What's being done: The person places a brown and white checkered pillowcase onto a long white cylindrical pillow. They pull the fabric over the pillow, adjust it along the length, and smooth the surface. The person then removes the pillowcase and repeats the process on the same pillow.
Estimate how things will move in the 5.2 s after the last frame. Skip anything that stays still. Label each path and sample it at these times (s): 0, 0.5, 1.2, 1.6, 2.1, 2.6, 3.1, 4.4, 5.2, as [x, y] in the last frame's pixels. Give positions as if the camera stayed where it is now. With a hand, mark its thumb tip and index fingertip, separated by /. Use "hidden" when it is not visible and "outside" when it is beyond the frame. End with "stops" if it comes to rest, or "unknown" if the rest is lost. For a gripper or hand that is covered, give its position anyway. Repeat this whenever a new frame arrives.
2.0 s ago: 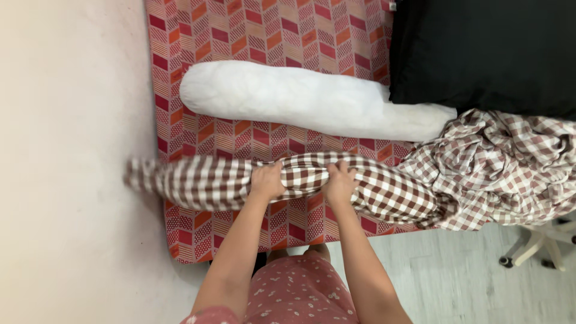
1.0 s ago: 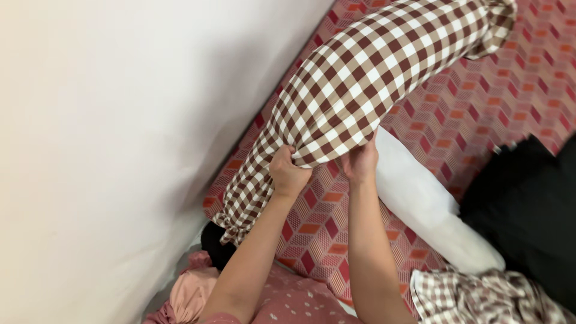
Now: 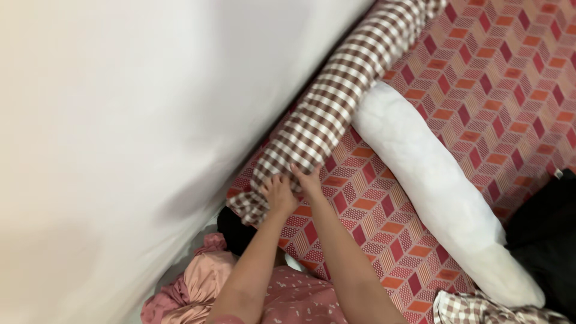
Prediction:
long white cylindrical pillow: [441, 191] [441, 191] [441, 191] [441, 191] [405, 176] [412, 204] [466, 225] [441, 169] [470, 171]
left hand: [292, 201]/[284, 176] [282, 187]/[278, 166] [361, 212]/[367, 197] [385, 214]/[383, 200] [396, 212]/[376, 194] [397, 223]/[386, 184] [426, 226]/[439, 188] [365, 235]/[370, 222] [458, 308]/[468, 305]
right hand: [293, 168]/[317, 162] [295, 169]/[297, 156] [402, 225]/[401, 222] [418, 232]/[403, 230] [418, 233]/[416, 223] [385, 255]/[370, 254] [409, 267]/[441, 269] [379, 256]/[385, 255] outside

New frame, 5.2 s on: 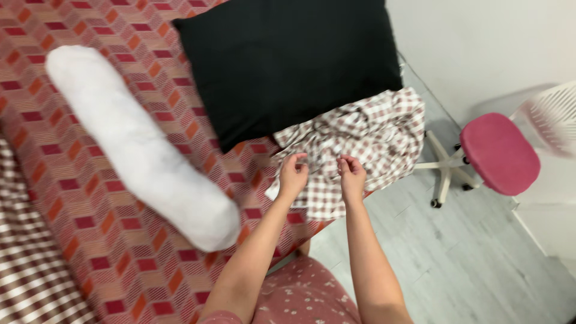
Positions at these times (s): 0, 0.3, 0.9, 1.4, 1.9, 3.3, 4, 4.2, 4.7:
brown and white checkered pillowcase: hidden [357, 112] [347, 119] [352, 126] [354, 123] [177, 180] [66, 188] [42, 197] [118, 194]
left hand: [305, 165]/[305, 156] [344, 140]/[336, 121] [333, 127]/[314, 129] [334, 128]/[332, 131] [328, 138]/[327, 126] [161, 176]/[169, 151] outside outside [83, 179]/[106, 159]
right hand: [342, 159]/[341, 156] [360, 142]/[362, 135] [351, 134]/[351, 125] [371, 134]/[378, 124] [346, 143]/[357, 135] [216, 155]/[202, 136] [186, 172]/[175, 148] [139, 168]/[129, 131] [169, 181]/[161, 178]

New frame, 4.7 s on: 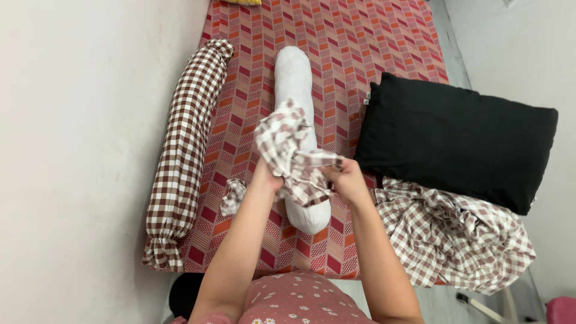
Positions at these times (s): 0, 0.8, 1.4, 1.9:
brown and white checkered pillowcase: [292, 155] [312, 178] [313, 187] [309, 184]
left hand: [277, 135]/[291, 134] [294, 145]/[303, 140] [313, 174]/[311, 169] [303, 152]/[310, 149]
right hand: [321, 168]/[317, 163] [336, 153]/[333, 148] [354, 150]/[340, 145] [328, 168]/[323, 158]

